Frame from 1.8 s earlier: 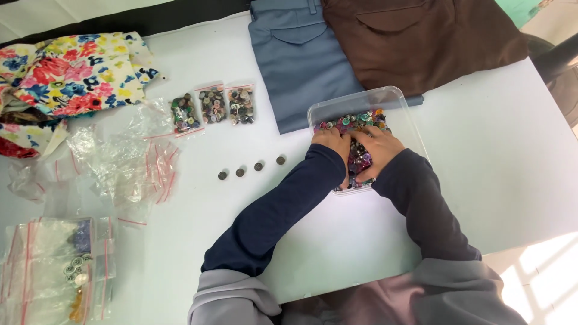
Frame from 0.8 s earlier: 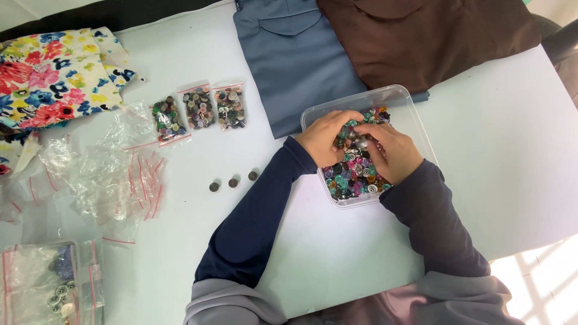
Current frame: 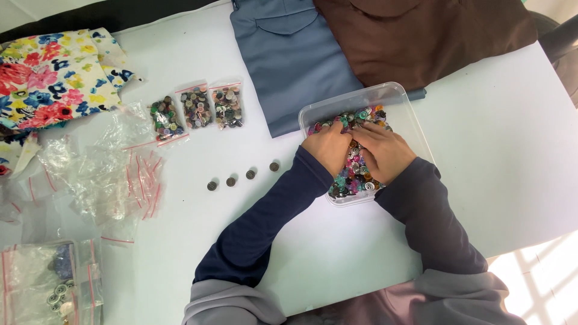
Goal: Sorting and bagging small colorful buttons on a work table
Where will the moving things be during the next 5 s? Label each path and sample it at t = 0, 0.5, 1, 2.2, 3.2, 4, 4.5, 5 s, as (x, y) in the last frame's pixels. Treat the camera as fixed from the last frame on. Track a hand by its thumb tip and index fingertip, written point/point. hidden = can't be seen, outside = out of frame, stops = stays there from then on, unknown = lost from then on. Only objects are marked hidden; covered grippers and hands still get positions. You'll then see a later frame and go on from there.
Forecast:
left hand: (343, 152)/(341, 147) (347, 154)/(346, 146) (349, 144)/(355, 136) (252, 198)/(252, 194) (248, 191)/(250, 191) (251, 194)/(248, 190) (252, 189)/(252, 185) (252, 190)/(251, 184)
right hand: (364, 149)/(349, 134) (358, 155)/(352, 142) (356, 145)/(359, 132) (266, 212)/(259, 208) (270, 185)/(266, 181) (269, 192)/(265, 184) stops

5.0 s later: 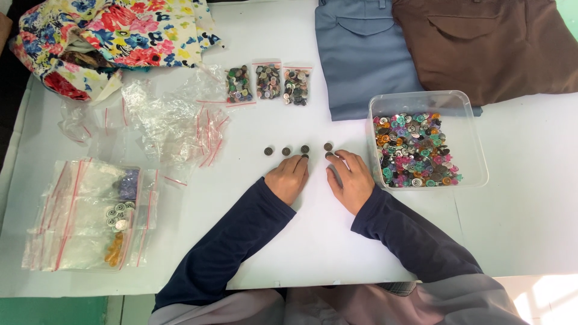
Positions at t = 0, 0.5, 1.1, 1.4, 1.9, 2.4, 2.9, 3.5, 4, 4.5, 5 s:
dark round button: hidden hidden hidden hidden hidden hidden hidden hidden hidden (389, 124) (276, 155)
dark round button: hidden hidden hidden hidden hidden hidden hidden hidden hidden (432, 132) (352, 145)
left hand: (304, 166)/(305, 160) (304, 166)/(307, 159) (305, 167)/(308, 161) (306, 166)/(309, 157) (398, 179)/(403, 152) (392, 145)/(394, 142) (415, 135)/(415, 121) (427, 151)/(426, 120) (425, 141)/(424, 138) (379, 129)/(382, 122) (275, 157)/(272, 153)
right hand: (329, 168)/(328, 158) (331, 169)/(330, 159) (331, 169)/(331, 158) (331, 170)/(330, 160) (400, 165)/(406, 133) (399, 159)/(403, 135) (431, 146)/(424, 126) (443, 137)/(429, 125) (435, 140)/(431, 133) (430, 133)/(430, 127) (355, 150)/(355, 144)

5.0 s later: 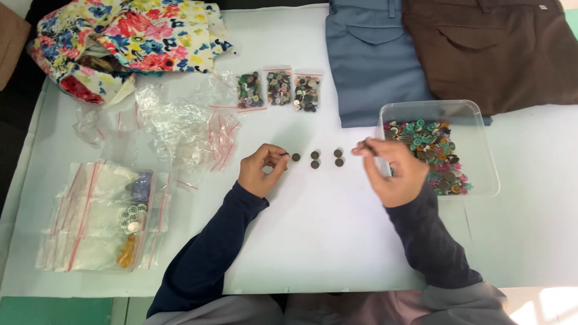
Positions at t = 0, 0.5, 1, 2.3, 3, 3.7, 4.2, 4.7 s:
dark round button: (286, 154) (279, 169) stops
dark round button: (363, 145) (298, 167) stops
left hand: (285, 157)/(282, 153) (281, 172)/(276, 170) (278, 172)/(276, 171) (279, 177)/(277, 171) (279, 179)/(277, 171) (347, 187)/(345, 171) (400, 176)/(406, 147) (404, 158)/(402, 157)
right hand: (366, 150)/(367, 145) (300, 167)/(300, 170) (301, 167)/(298, 168) (302, 171)/(302, 171) (300, 173)/(301, 171) (376, 170)/(375, 157) (404, 187)/(412, 136) (408, 162)/(411, 147)

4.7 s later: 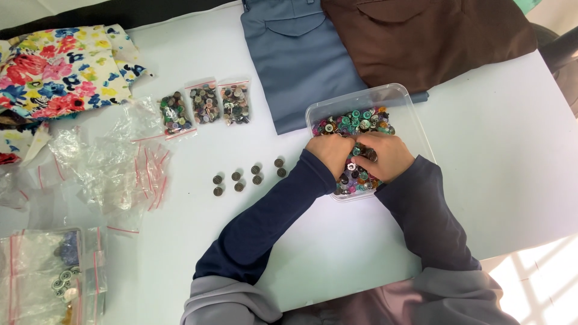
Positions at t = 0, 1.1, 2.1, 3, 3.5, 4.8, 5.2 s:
dark round button: hidden hidden (182, 186) (181, 200) (178, 204) hidden hidden
dark round button: hidden hidden (174, 194) (194, 200) (191, 205) hidden hidden
left hand: (343, 155)/(341, 154) (359, 163)/(346, 149) (176, 195)/(169, 194) (194, 208)/(192, 206) (192, 210)/(189, 206) (145, 204)/(135, 194) (152, 203)/(137, 187)
right hand: (349, 158)/(350, 141) (359, 144)/(363, 147) (185, 193)/(180, 185) (184, 204)/(183, 205) (187, 204)/(176, 203) (141, 223)/(125, 208) (148, 205)/(127, 196)

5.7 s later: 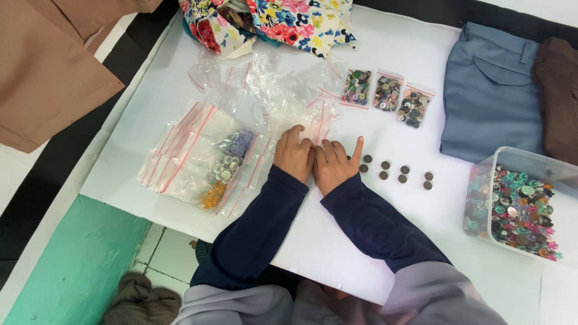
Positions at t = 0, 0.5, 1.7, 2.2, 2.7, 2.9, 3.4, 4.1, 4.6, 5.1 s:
dark round button: hidden hidden (351, 158) (351, 158) (351, 158) (351, 158) (355, 158) (360, 159) (359, 166) (362, 165)
dark round button: hidden hidden (346, 163) (346, 163) (346, 163) (346, 163) (354, 163) (365, 163) (360, 167) (362, 167)
small clear zip bag: (313, 132) (314, 134) (351, 195) (350, 195) (348, 195) (346, 190) (331, 173) (320, 163) (333, 177) (338, 177)
left hand: (309, 148)/(307, 147) (306, 149)/(312, 136) (350, 194)/(348, 190) (353, 182)/(351, 181) (357, 191)/(352, 179) (348, 175)/(352, 179) (337, 151)/(341, 154) (315, 137)/(331, 145) (340, 159)/(349, 164) (345, 159)/(353, 163)
right hand: (318, 153)/(318, 147) (317, 152)/(316, 147) (370, 178)/(372, 174) (367, 178)/(366, 172) (362, 184)/(360, 186) (369, 183)/(363, 184) (370, 180)/(372, 169) (362, 161)/(361, 153) (366, 165)/(358, 158) (368, 166)/(361, 161)

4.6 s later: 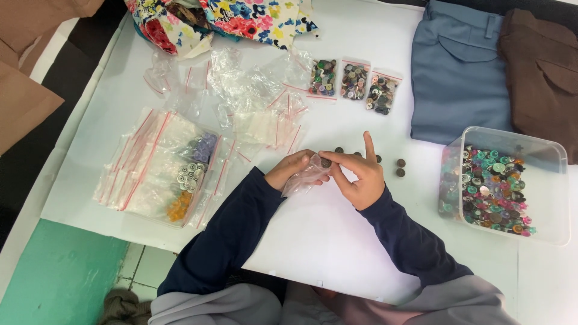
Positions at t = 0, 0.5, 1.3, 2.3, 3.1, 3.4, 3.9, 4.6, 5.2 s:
dark round button: (339, 151) (339, 151) hidden (349, 155) hidden hidden hidden hidden hidden
dark round button: (377, 159) (377, 159) (377, 159) (377, 159) (377, 159) (377, 159) (377, 159) (377, 159) (371, 143)
dark round button: (376, 169) (376, 169) (376, 169) (376, 169) (376, 169) (376, 169) (376, 169) (376, 169) (373, 145)
dark round button: hidden hidden (356, 167) (356, 167) (356, 167) (361, 162) (369, 151) hidden hidden
small clear zip bag: (304, 175) (309, 174) (325, 164) (331, 172) (326, 159) (320, 153) (335, 169) (329, 164) (337, 172)
left hand: (309, 156)/(320, 159) (313, 155)/(324, 158) (315, 137)/(341, 147) (333, 159)/(349, 153) (315, 134)/(342, 139) (306, 129)/(332, 131) (336, 161)/(350, 151) (326, 139)/(346, 148) (339, 152)/(353, 160)
right hand: (332, 161)/(323, 155) (335, 162)/(326, 157) (367, 150)/(361, 145) (352, 155)/(349, 149) (363, 162)/(361, 149) (357, 167)/(352, 162) (371, 150)/(368, 147) (379, 167)/(377, 150) (364, 149)/(371, 141)

